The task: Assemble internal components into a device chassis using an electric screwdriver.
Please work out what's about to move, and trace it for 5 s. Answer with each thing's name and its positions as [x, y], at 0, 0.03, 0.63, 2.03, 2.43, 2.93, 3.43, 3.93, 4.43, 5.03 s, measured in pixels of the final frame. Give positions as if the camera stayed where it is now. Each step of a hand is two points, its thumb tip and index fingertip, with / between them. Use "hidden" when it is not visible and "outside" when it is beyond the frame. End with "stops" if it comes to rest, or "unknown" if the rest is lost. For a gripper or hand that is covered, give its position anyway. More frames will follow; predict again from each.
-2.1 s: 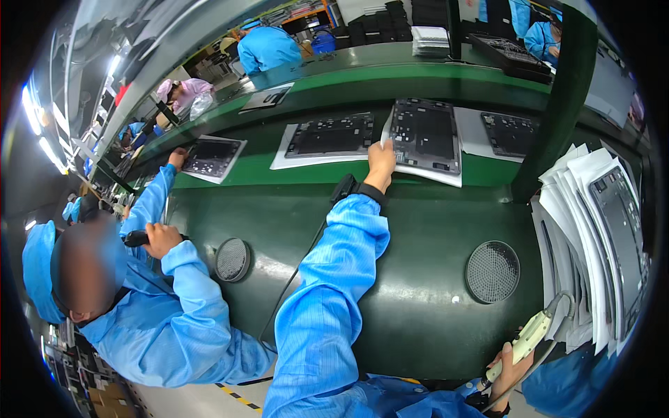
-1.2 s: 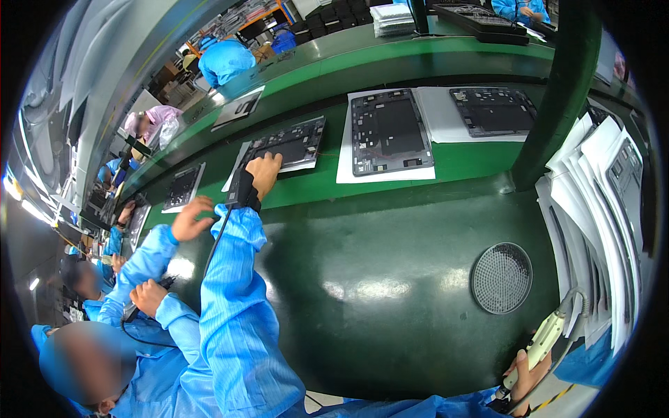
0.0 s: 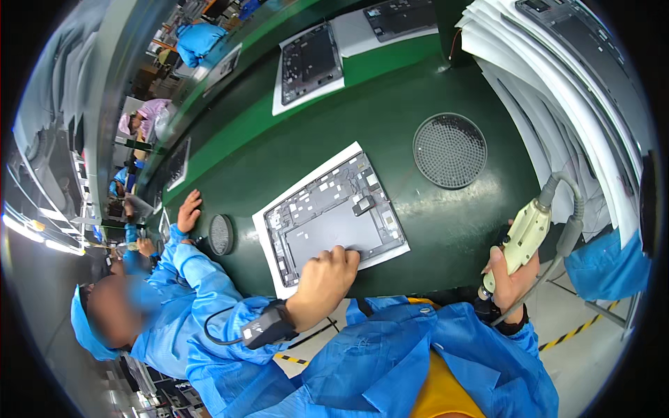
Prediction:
cream electric screwdriver: [522, 238] [523, 239] [527, 241] [535, 236] [562, 246] [512, 105] [486, 102] [481, 103] [388, 128] [383, 139]
dark tablet chassis with white sheet: [332, 219] [336, 224] [347, 224] [342, 220] [357, 235] [367, 240] [368, 239] [370, 238] [365, 248] [370, 252]
small black speaker module: [364, 206] [364, 206] [373, 212] hidden [412, 198] stops
left hand: [340, 270]/[340, 262] [345, 275]/[343, 268] [364, 225]/[370, 213] [385, 247]/[404, 231] [378, 192]/[382, 160] [360, 197]/[354, 169] unknown
right hand: [497, 253]/[516, 222] [497, 252]/[516, 221] [502, 249]/[517, 221] [507, 243]/[524, 218] [514, 251]/[551, 199] [479, 95]/[471, 92] [453, 101]/[445, 93] [449, 105]/[443, 94] [383, 130]/[368, 120] [377, 139]/[368, 128]

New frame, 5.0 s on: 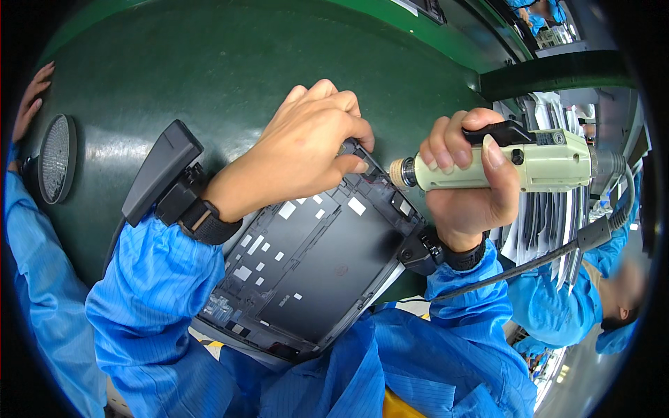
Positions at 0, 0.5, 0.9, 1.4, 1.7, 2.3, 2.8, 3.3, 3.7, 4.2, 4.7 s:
cream electric screwdriver: [507, 163] [503, 178] [500, 172] [550, 172] [539, 165] [526, 157] [553, 178] [495, 132] [489, 136] [501, 125] [493, 253]
dark tablet chassis with white sheet: [308, 260] [307, 262] [303, 262] [320, 259] [346, 253] [358, 251] [320, 255] [300, 262] [299, 264] [326, 263] [325, 254]
right hand: [493, 153]/[467, 116] [480, 168]/[461, 126] [461, 160]/[449, 137] [544, 152]/[528, 130] [524, 140]/[512, 123] [508, 134]/[498, 125] [550, 164]/[528, 118] [457, 107]/[433, 81] [440, 116]/[424, 97] [470, 97]/[455, 78] [492, 249]/[481, 224]

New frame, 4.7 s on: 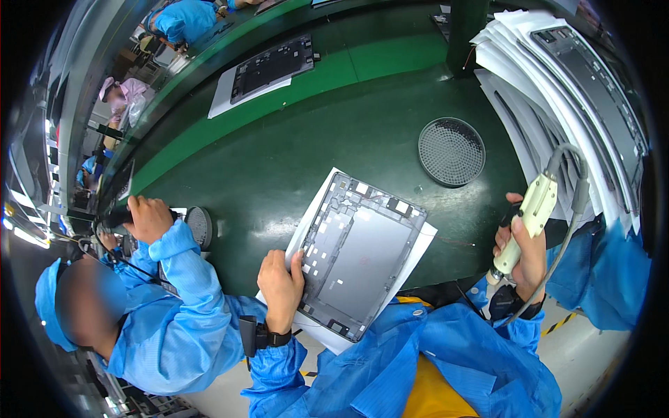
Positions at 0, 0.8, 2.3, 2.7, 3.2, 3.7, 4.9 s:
cream electric screwdriver: [528, 222] [525, 239] [531, 241] [532, 239] [530, 230] [528, 217] [534, 177]
dark tablet chassis with white sheet: [358, 254] [368, 54] [340, 51] stops
dark tablet chassis with white sheet: [272, 68] [272, 68] [272, 68] [243, 76] [250, 76] [339, 162] [367, 217]
left hand: [298, 254]/[286, 266] [328, 50]/[322, 59] [248, 109]/[256, 97] [254, 104]/[255, 97] [248, 112]/[250, 104] [325, 196]/[326, 189] [311, 187]/[297, 185]
right hand: [514, 216]/[510, 196] [507, 244]/[515, 228] [515, 247]/[524, 240] [518, 246]/[525, 238] [514, 235]/[517, 223] [519, 216]/[518, 200] [526, 215]/[528, 183]

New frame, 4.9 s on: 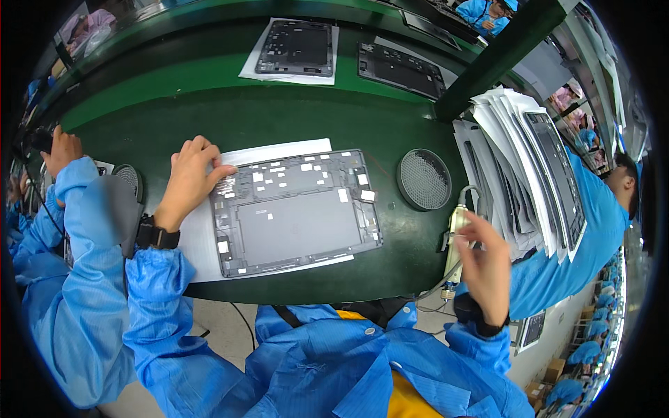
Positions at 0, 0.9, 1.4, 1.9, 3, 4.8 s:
cream electric screwdriver: [456, 240] [456, 240] [456, 240] [456, 240] [456, 240] [495, 240]
dark tablet chassis with white sheet: [296, 212] [314, 222] [324, 225] [324, 219] [324, 222] [361, 223]
small black speaker module: [365, 195] [375, 171] [375, 178] [367, 175] [367, 175] [376, 169]
left hand: [231, 172]/[216, 166] [268, 197]/[265, 180] [353, 185]/[345, 178] [357, 178]/[350, 169] [358, 172]/[351, 156] [375, 169]/[367, 157]
right hand: [458, 241]/[464, 211] [393, 179]/[389, 169] [388, 182]/[392, 179] [377, 185]/[386, 187] [376, 179]/[389, 183] [479, 259]/[502, 238]

